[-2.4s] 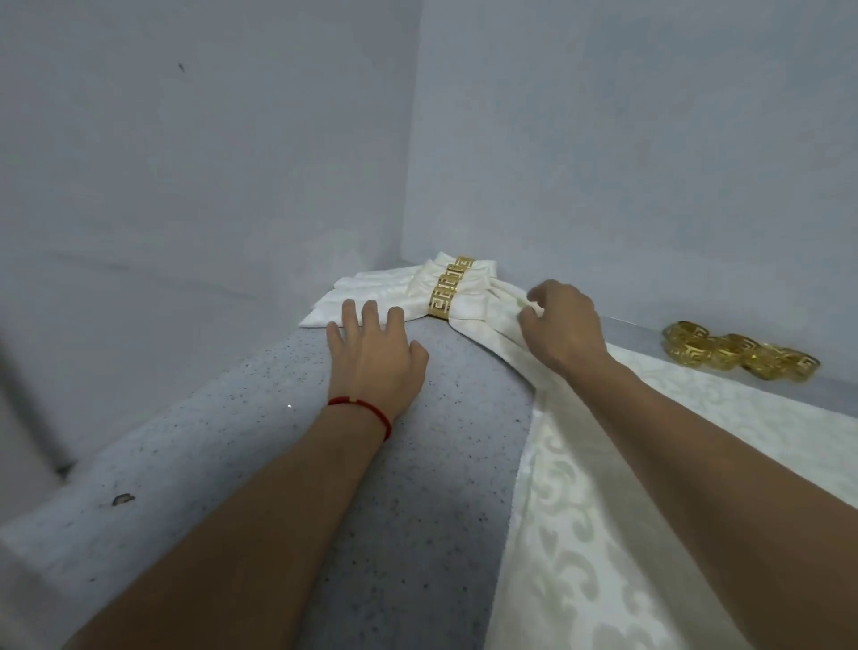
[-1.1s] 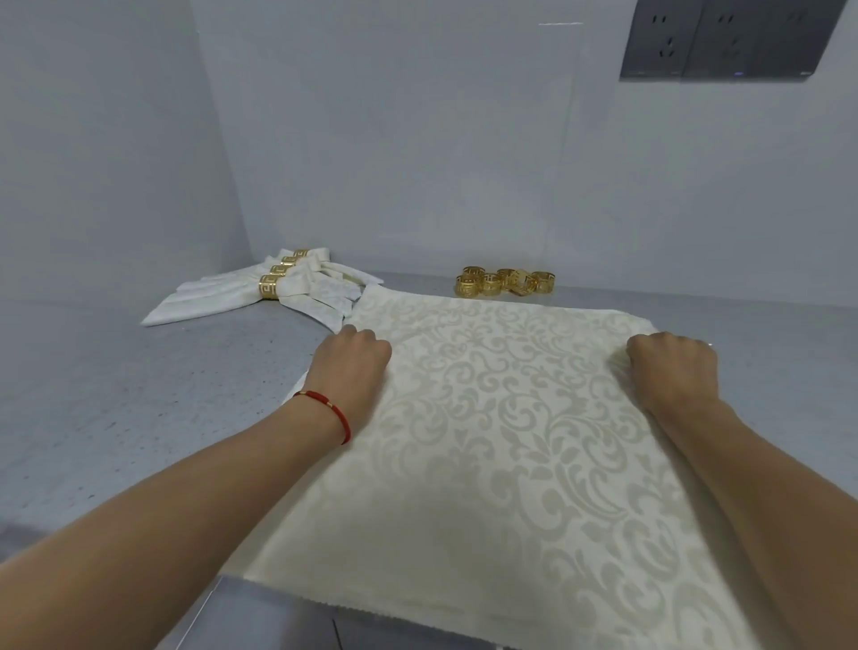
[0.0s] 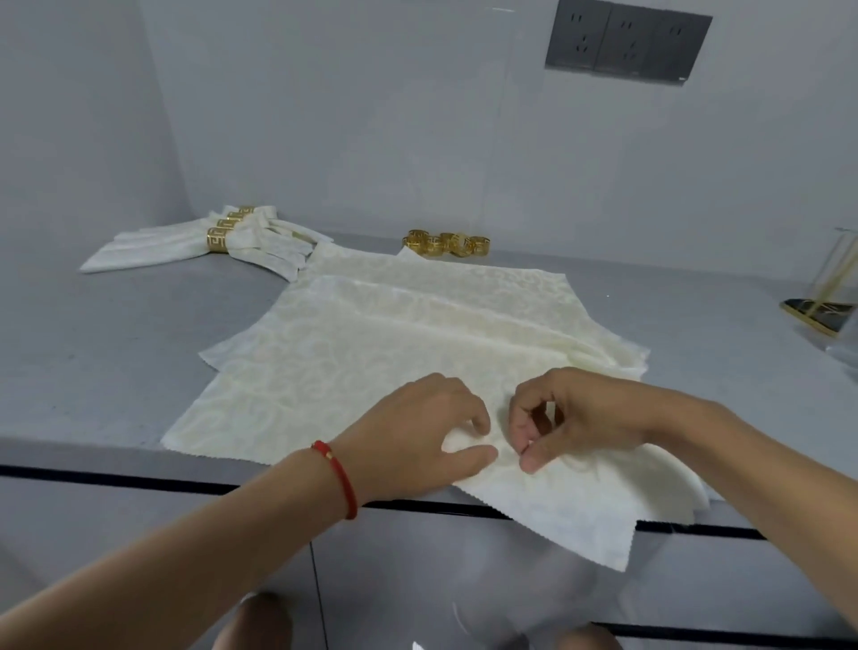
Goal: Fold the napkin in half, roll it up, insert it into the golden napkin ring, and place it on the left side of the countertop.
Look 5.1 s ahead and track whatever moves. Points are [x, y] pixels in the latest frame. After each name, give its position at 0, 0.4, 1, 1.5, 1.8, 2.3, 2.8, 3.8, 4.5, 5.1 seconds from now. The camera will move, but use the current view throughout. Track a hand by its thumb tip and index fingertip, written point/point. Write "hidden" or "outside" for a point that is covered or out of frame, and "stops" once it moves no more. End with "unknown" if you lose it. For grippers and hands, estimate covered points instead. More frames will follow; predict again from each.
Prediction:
cream patterned napkin: [449, 375] [448, 386] [425, 420] [407, 352] [401, 363] [412, 369] [411, 374] [408, 376] [409, 367] [408, 367]
left hand: [497, 450]/[487, 431] [443, 423]/[450, 396] [357, 423]/[336, 431] [369, 286]/[355, 286] [378, 287]/[366, 277] [406, 291]/[417, 275] [409, 293]/[407, 295] [417, 268]/[410, 269] [408, 269]/[414, 262] [390, 272]/[411, 277]
right hand: [518, 469]/[522, 449] [460, 404]/[477, 423] [473, 414]/[501, 436] [451, 286]/[460, 278] [415, 299]/[422, 298] [421, 291]/[426, 297] [435, 267]/[437, 272] [428, 276]/[428, 278] [440, 278]/[430, 283] [441, 276]/[430, 278]

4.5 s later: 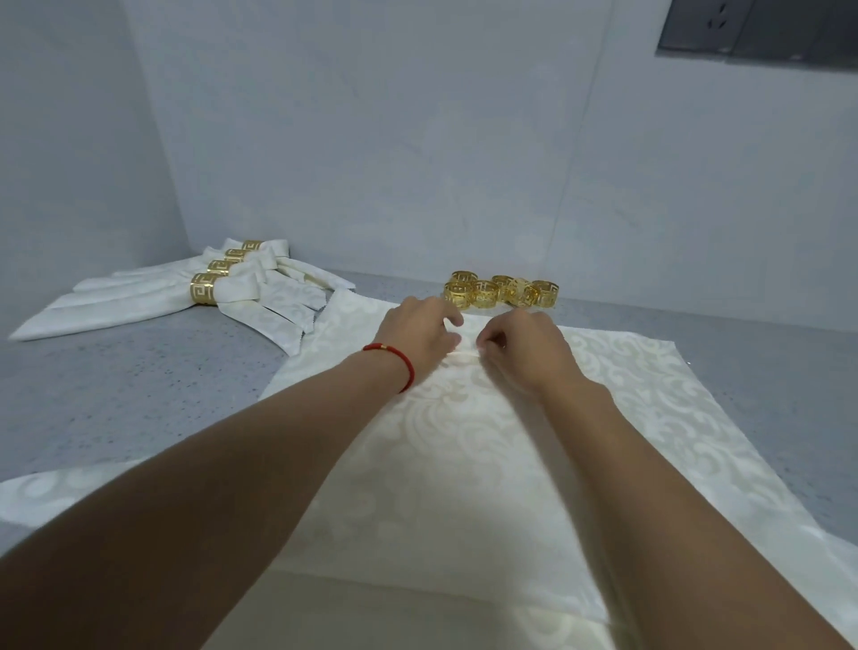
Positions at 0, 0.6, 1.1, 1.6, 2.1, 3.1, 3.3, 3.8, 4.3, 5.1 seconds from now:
cream patterned napkin: [449, 469] [448, 474] [445, 475] [449, 472] [454, 478] [458, 484] [460, 484] [458, 478] [461, 471] [467, 463]
left hand: [453, 336]/[461, 326] [428, 344]/[457, 353] [448, 351]/[450, 362] [441, 352]/[451, 349] [412, 363]/[450, 372] [418, 370]/[432, 383] [415, 375]/[427, 393] [407, 377]/[440, 381] [431, 375]/[428, 380] [410, 391]/[433, 400]
right hand: [497, 350]/[482, 355] [499, 348]/[483, 350] [499, 352]/[485, 353] [506, 364]/[493, 377] [508, 373]/[492, 369] [527, 389]/[510, 397] [510, 388]/[501, 392] [529, 400]/[504, 402] [528, 393]/[519, 395] [531, 410]/[521, 413]

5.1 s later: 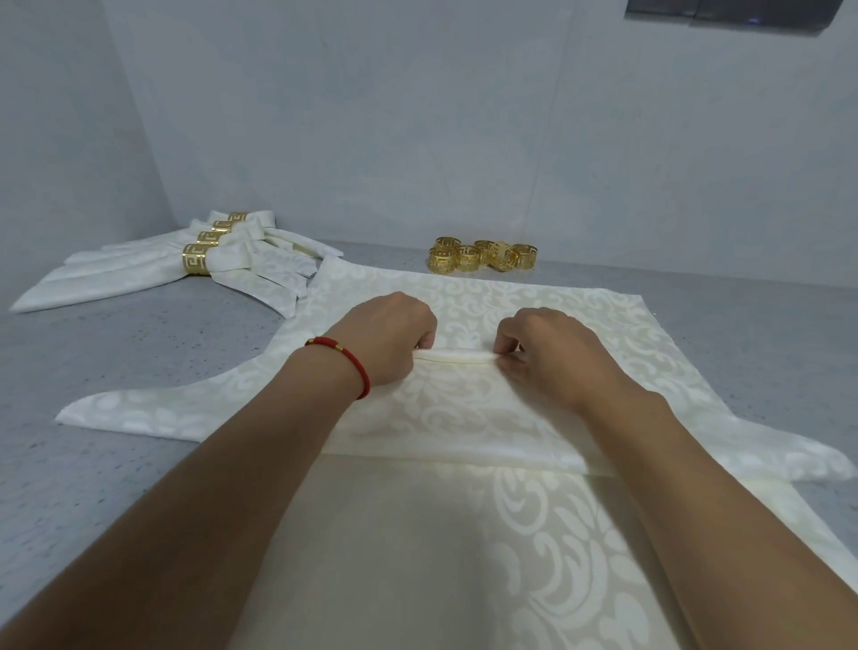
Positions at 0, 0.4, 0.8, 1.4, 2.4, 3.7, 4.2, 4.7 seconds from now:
cream patterned napkin: [456, 405] [458, 410] [459, 401] [459, 392] [458, 397] [431, 426] [438, 415] [447, 404]
left hand: [402, 343]/[423, 351] [415, 346]/[418, 351] [408, 345]/[417, 357] [402, 355]/[425, 355] [418, 379]/[432, 362] [387, 427]/[438, 408] [408, 416]/[394, 409] [408, 424]/[399, 426]
right hand: [512, 356]/[503, 358] [505, 356]/[491, 356] [514, 353]/[501, 365] [509, 358]/[498, 359] [494, 382]/[487, 376] [423, 384]/[436, 351] [414, 406]/[433, 350] [407, 415]/[431, 364]

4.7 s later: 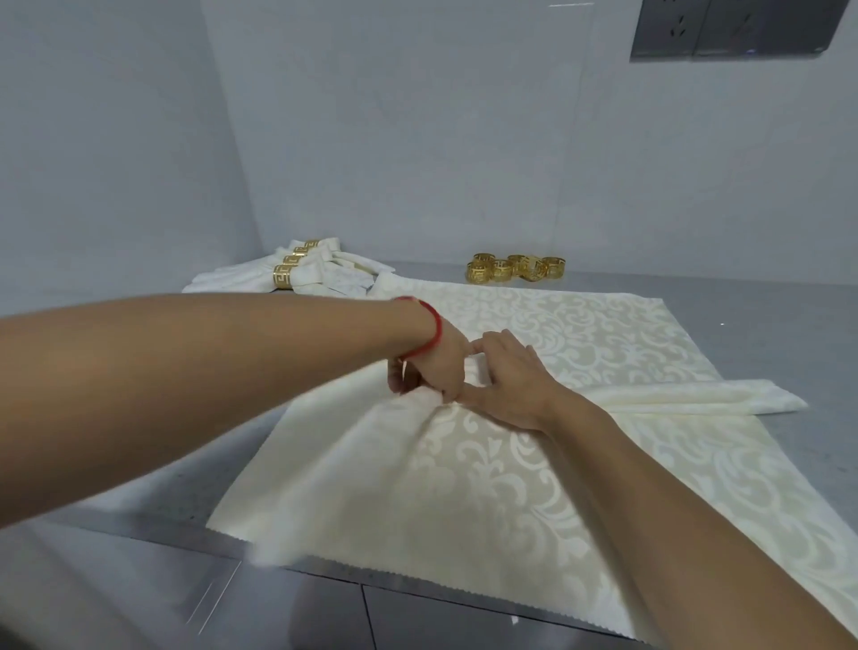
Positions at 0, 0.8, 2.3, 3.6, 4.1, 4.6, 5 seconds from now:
cream patterned napkin: [476, 378] [496, 393] [522, 407] [498, 400] [504, 381] [505, 386] [510, 384]
left hand: [444, 389]/[437, 393] [474, 388]/[471, 387] [477, 389]/[473, 392] [496, 407]/[470, 394] [497, 375]/[495, 363] [507, 397]/[496, 374] [502, 382]/[496, 376]
right hand: [444, 386]/[465, 351] [486, 379]/[470, 345] [551, 379]/[548, 395] [512, 416]/[490, 379] [524, 376]/[497, 374] [527, 385]/[528, 398] [519, 384]/[509, 379]

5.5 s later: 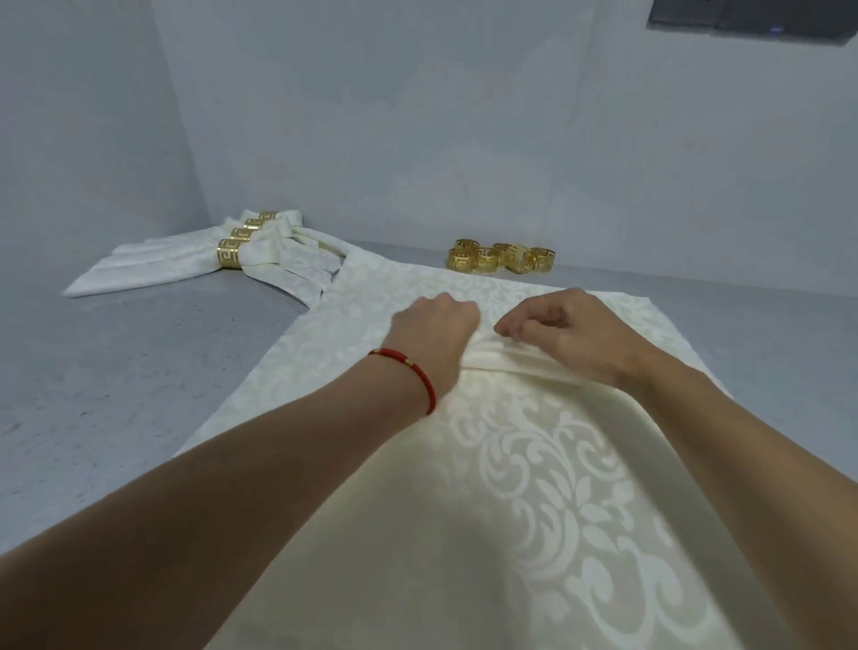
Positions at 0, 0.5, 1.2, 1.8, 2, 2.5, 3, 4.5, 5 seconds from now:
cream patterned napkin: [489, 354] [377, 291] [411, 287] [412, 287] [411, 285] [421, 301] [423, 286] [468, 313] [456, 317]
golden napkin ring: [461, 260] [456, 257] [529, 276] [512, 292] [509, 293] [451, 308] [452, 289] [449, 304] [428, 314]
left hand: [441, 336]/[460, 324] [348, 302]/[342, 302] [371, 300]/[361, 300] [371, 305]/[360, 302] [371, 305]/[359, 301] [387, 316]/[383, 313] [392, 315]/[392, 309] [468, 315]/[463, 283] [446, 335]/[440, 295]
right hand: [517, 327]/[500, 335] [463, 260]/[458, 266] [533, 285]/[528, 285] [512, 313]/[513, 273] [508, 324]/[509, 276] [452, 330]/[459, 299] [463, 293]/[458, 295] [463, 305]/[458, 316] [469, 292]/[481, 317]

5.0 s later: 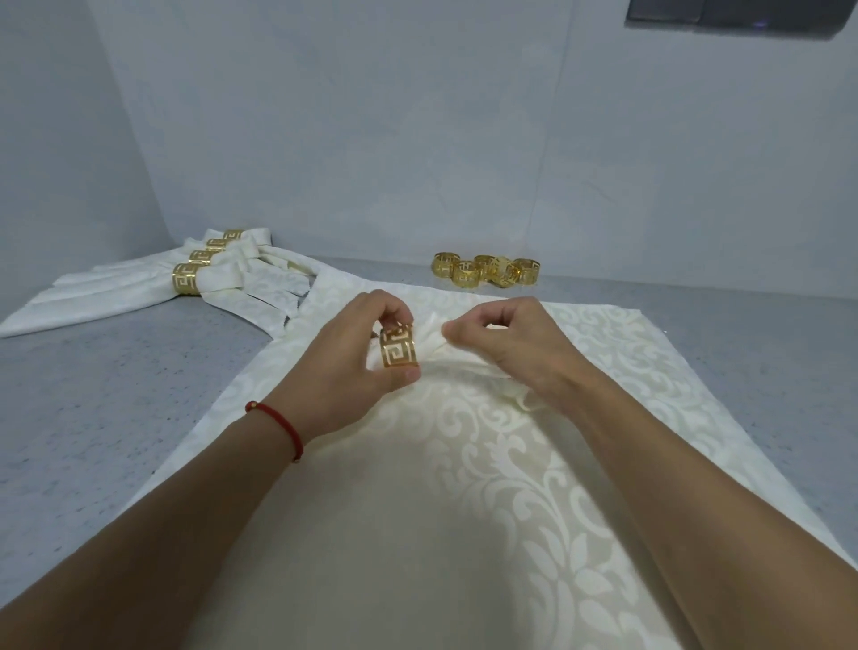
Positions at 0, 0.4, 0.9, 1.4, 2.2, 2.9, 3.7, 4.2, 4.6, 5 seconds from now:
cream patterned napkin: [429, 348] [428, 324] [442, 375] [425, 446] [428, 495] [397, 519] [289, 463] [129, 385] [127, 328] [150, 301]
golden napkin ring: [397, 347] [417, 317] [425, 364] [403, 438] [428, 485] [422, 493] [282, 453] [114, 382] [123, 326] [152, 300]
left hand: [419, 368]/[410, 324] [396, 325]/[391, 290] [433, 371]/[435, 341] [407, 468]/[422, 413] [389, 499]/[393, 455] [296, 570]/[290, 565] [274, 487]/[274, 422] [126, 397]/[123, 364] [81, 351]/[64, 314] [90, 351]/[76, 319]
right hand: [442, 321]/[457, 347] [444, 291]/[463, 326] [455, 349]/[464, 342] [442, 431]/[470, 428] [452, 483]/[486, 483] [417, 506]/[405, 458] [334, 453]/[342, 427] [170, 373]/[172, 367] [176, 316]/[168, 307] [209, 284]/[218, 276]

